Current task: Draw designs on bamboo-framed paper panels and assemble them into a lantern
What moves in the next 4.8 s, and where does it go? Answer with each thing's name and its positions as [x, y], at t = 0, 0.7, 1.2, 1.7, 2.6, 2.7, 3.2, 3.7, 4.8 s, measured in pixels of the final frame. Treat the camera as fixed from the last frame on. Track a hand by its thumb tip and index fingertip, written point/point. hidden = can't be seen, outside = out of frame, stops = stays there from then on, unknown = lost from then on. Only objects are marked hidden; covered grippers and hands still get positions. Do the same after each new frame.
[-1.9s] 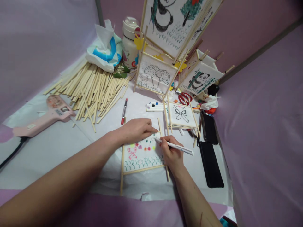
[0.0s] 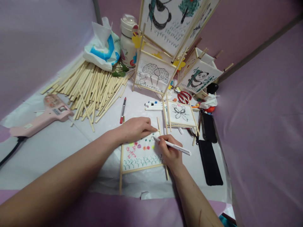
white marker pen: [172, 146] [175, 145] [174, 145] [173, 145] [177, 145] [176, 144] [174, 144] [175, 144] [179, 147]

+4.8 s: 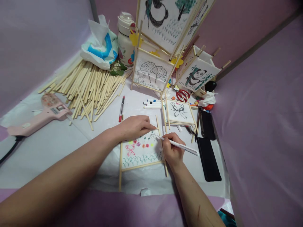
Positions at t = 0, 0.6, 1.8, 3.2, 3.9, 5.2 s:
white marker pen: [177, 144] [172, 143] [171, 142] [174, 141] stops
right hand: [167, 138]/[163, 140] [161, 137]/[158, 139] [160, 136]/[157, 139] [164, 135]/[161, 139] stops

